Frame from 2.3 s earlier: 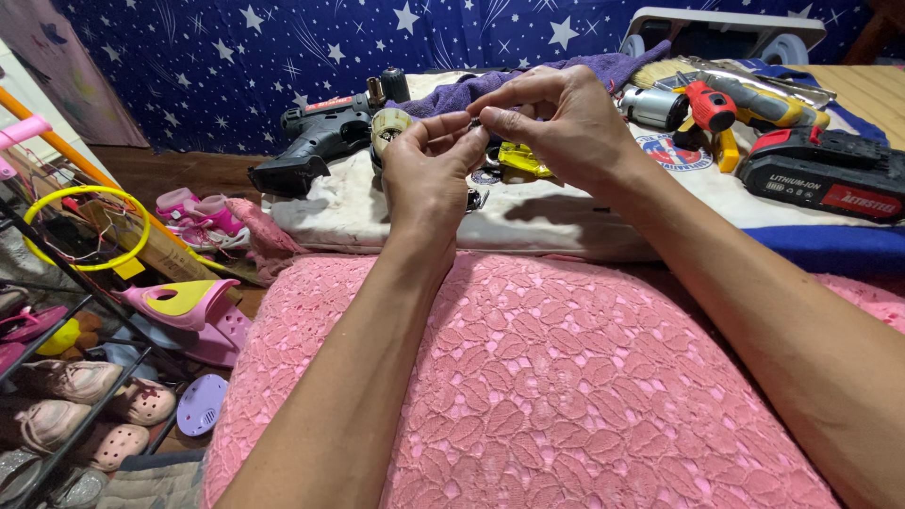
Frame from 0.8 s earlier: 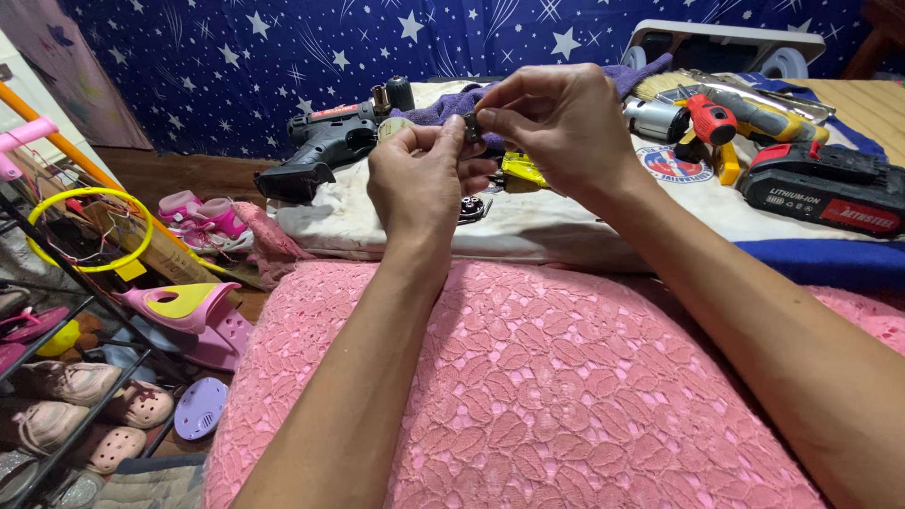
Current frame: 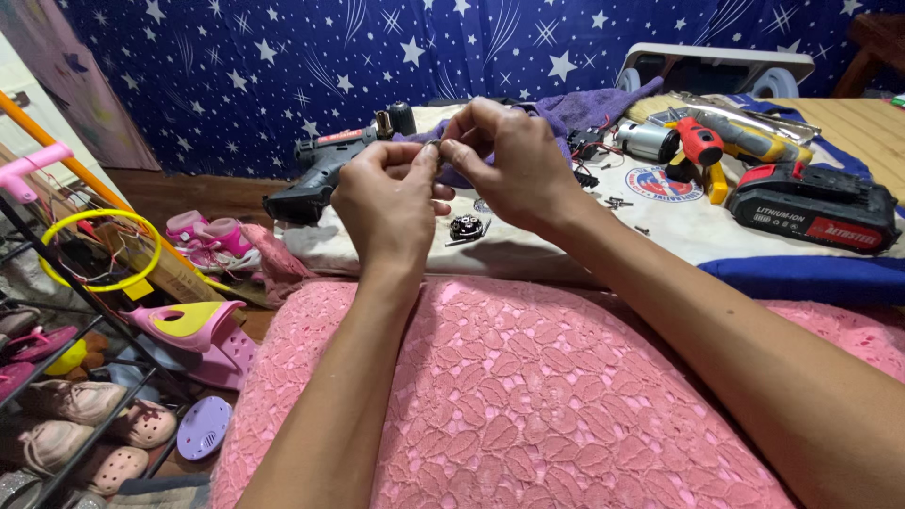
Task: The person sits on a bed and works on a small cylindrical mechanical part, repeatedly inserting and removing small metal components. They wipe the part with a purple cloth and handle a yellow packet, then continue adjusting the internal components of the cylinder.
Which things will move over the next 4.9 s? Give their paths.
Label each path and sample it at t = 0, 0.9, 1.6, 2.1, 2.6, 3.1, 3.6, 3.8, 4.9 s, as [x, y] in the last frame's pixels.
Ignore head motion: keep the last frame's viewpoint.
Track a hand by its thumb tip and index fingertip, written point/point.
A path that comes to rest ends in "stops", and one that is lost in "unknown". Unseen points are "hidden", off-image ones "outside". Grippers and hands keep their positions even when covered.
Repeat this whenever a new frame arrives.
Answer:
small round metal gear plate: [436, 147] [425, 153] [394, 162] [394, 164] [395, 167] [396, 170] stops
left hand: [431, 147]/[429, 154] [381, 149]/[382, 149] [412, 177]/[381, 147] [414, 174]/[379, 147] [416, 180]/[381, 143] [408, 179]/[373, 142] [414, 186]/[377, 139] [413, 183]/[374, 138] [415, 182]/[381, 144]
right hand: [446, 145]/[451, 143] [428, 165]/[433, 145] [392, 172]/[406, 153] [400, 171]/[402, 145] [407, 163]/[411, 157] [405, 172]/[405, 158] [408, 175]/[417, 172] [410, 166]/[414, 164] [416, 169]/[418, 169]

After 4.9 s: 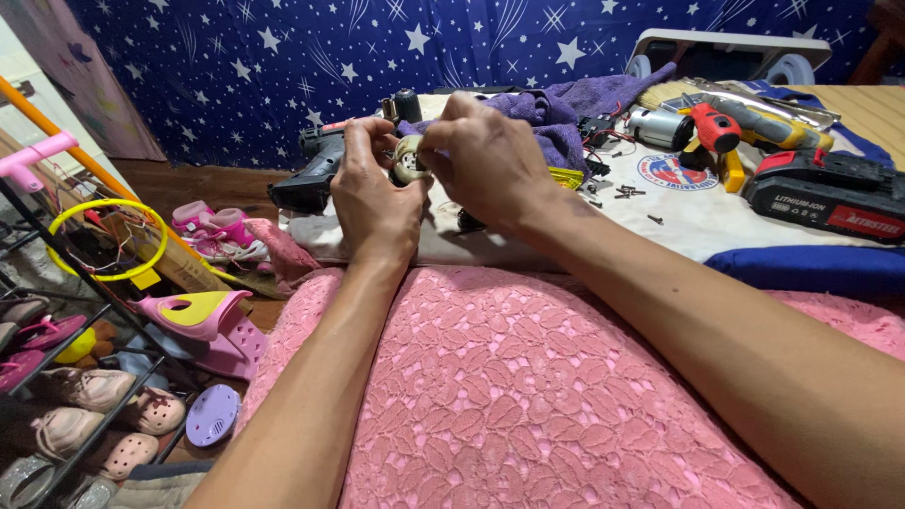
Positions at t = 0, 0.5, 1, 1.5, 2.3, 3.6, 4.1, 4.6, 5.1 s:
cream cylindrical drill gearbox with black collar: [407, 160] [410, 163] [412, 165] [406, 165] [410, 166] [420, 161] [420, 160] [417, 142] [442, 116]
left hand: [422, 170]/[389, 132] [428, 168]/[394, 130] [430, 168]/[395, 130] [425, 160]/[393, 130] [432, 167]/[397, 133] [420, 174]/[400, 123] [424, 174]/[403, 123] [429, 152]/[390, 108] [453, 125]/[435, 110]
right hand: [424, 156]/[426, 156] [430, 155]/[433, 154] [440, 149]/[452, 152] [418, 160]/[432, 152] [432, 149]/[443, 151] [425, 146]/[430, 171] [426, 146]/[426, 163] [446, 174]/[429, 144] [460, 151]/[441, 147]

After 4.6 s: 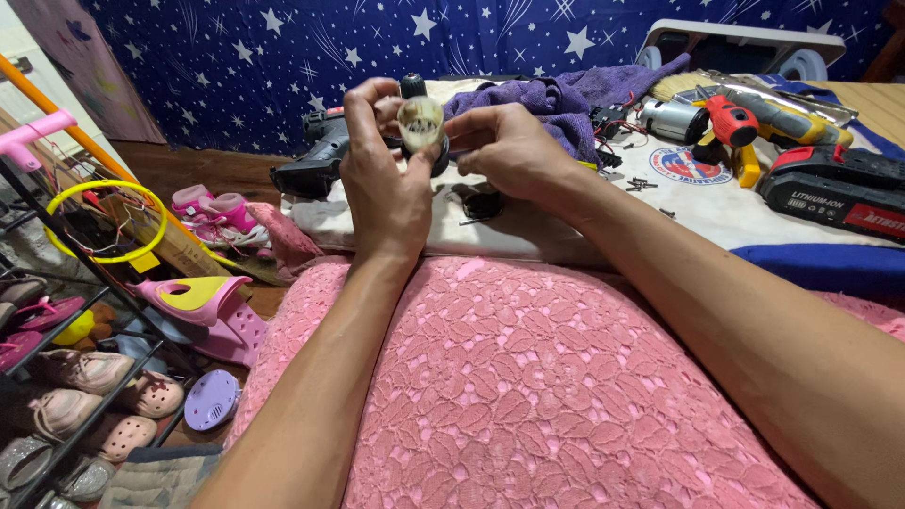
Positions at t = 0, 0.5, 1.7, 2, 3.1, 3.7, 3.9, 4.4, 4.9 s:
cream cylindrical drill gearbox with black collar: [421, 129] [448, 102] [454, 103] [452, 100] [455, 98] [459, 96] stops
left hand: [434, 139]/[395, 91] [461, 111]/[442, 95] [481, 111]/[450, 92] [483, 110]/[443, 94] [489, 110]/[443, 99] [490, 106]/[450, 82] [490, 109]/[445, 92] [498, 116]/[442, 76] [502, 111]/[461, 83]
right hand: [451, 163]/[433, 132] [465, 139]/[446, 134] [464, 141]/[452, 135] [467, 130]/[453, 139] [467, 124]/[469, 136] [469, 127]/[465, 134] [470, 130]/[465, 136] stops

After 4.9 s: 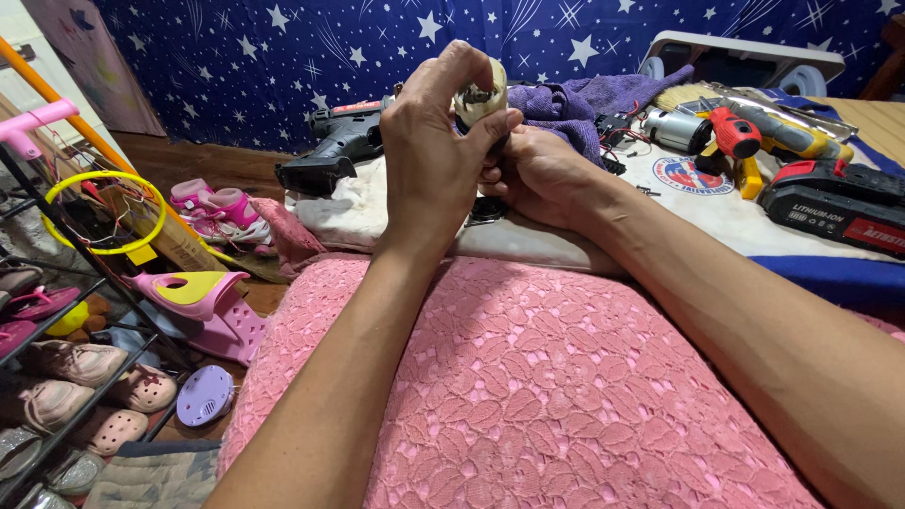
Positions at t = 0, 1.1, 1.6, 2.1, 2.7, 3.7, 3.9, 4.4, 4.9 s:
cream cylindrical drill gearbox with black collar: [482, 96] [476, 90] [428, 112] [440, 159] [444, 170] [450, 168] [450, 168] [435, 139] [438, 137]
small round metal gear plate: hidden [476, 89] [426, 112] hidden hidden hidden hidden [435, 138] hidden
thin metal pin: hidden hidden hidden [505, 204] [505, 204] hidden hidden hidden [479, 130]
left hand: [523, 110]/[484, 81] [518, 103]/[444, 49] [446, 113]/[433, 67] [444, 156]/[457, 126] [448, 182]/[449, 130] [427, 183]/[455, 139] [424, 179]/[453, 145] [435, 161]/[430, 120] [440, 136]/[448, 115]
right hand: [481, 133]/[476, 139] [484, 121]/[478, 134] [503, 112]/[482, 126] [504, 139]/[496, 128] [535, 146]/[524, 136] [509, 202]/[508, 192] [507, 203]/[507, 200] [509, 149]/[517, 147] [489, 131]/[488, 130]

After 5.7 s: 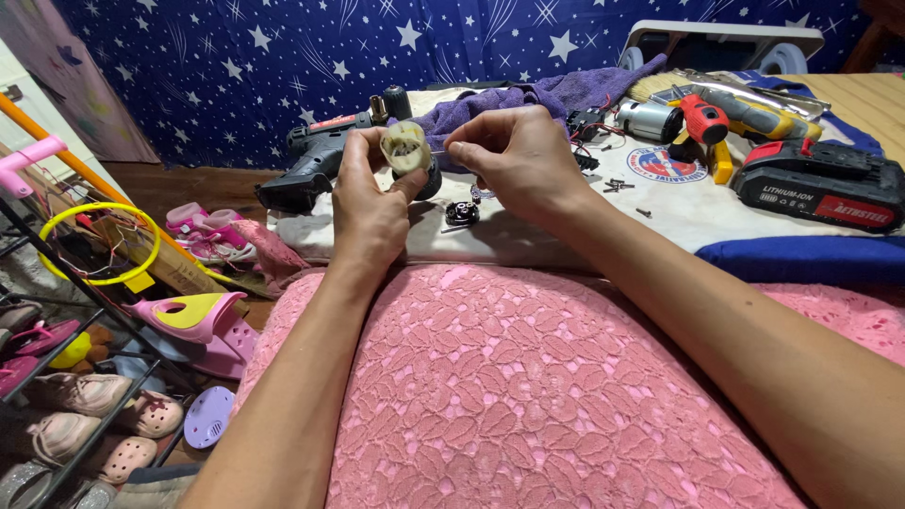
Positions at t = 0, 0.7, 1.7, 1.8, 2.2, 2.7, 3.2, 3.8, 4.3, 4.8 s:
cream cylindrical drill gearbox with black collar: [409, 156] [409, 158] [421, 166] [423, 165] [423, 161] [430, 160] stops
thin metal pin: [438, 151] [438, 149] [447, 167] [448, 165] [447, 161] [449, 160] [448, 158] [445, 160] [450, 161] [455, 162]
left hand: [428, 171]/[398, 144] [428, 175]/[396, 141] [440, 196]/[419, 149] [441, 193]/[420, 148] [440, 181]/[411, 136] [442, 182]/[434, 145] [434, 176]/[425, 155] [437, 178]/[427, 154] [446, 176]/[419, 137] [448, 179]/[416, 146]
right hand: [451, 146]/[448, 146] [449, 152]/[447, 151] [453, 171]/[456, 165] [455, 169]/[457, 165] [454, 165]/[457, 164] [454, 162]/[463, 165] [454, 160]/[461, 166] [452, 162]/[460, 170] [456, 161]/[464, 168] [458, 165]/[458, 157]

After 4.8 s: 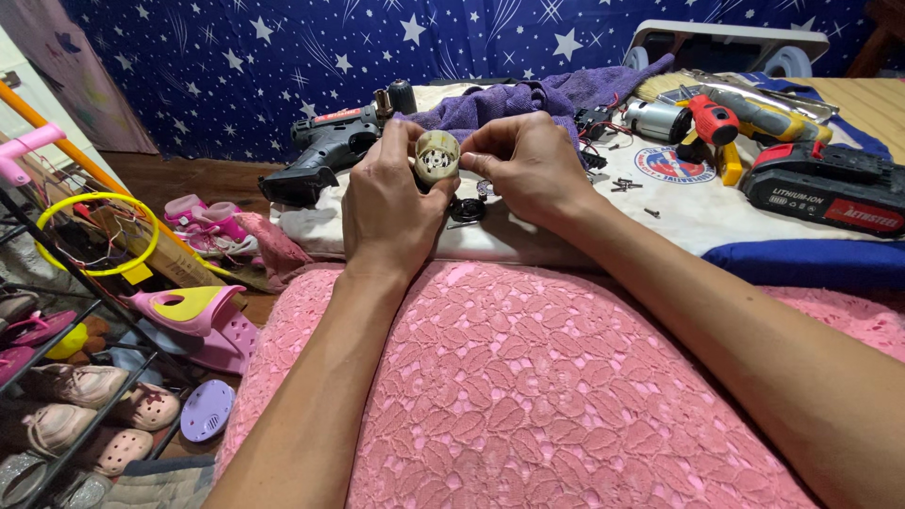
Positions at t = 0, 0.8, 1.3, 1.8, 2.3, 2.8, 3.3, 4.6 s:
cream cylindrical drill gearbox with black collar: [437, 157] [432, 158] [435, 157] [434, 158] [431, 164] [430, 165] [429, 164] [420, 127]
left hand: [453, 174]/[421, 140] [454, 174]/[421, 144] [449, 175]/[425, 137] [440, 184]/[424, 142] [445, 187]/[426, 149] [443, 185]/[424, 147] [460, 181]/[430, 153] [406, 79]/[409, 106]
right hand: [462, 160]/[462, 152] [463, 158]/[465, 151] [463, 159]/[466, 156] [463, 160]/[463, 155] [461, 164]/[461, 160] [460, 164]/[461, 162] [465, 162]/[465, 161] [477, 134]/[466, 137]

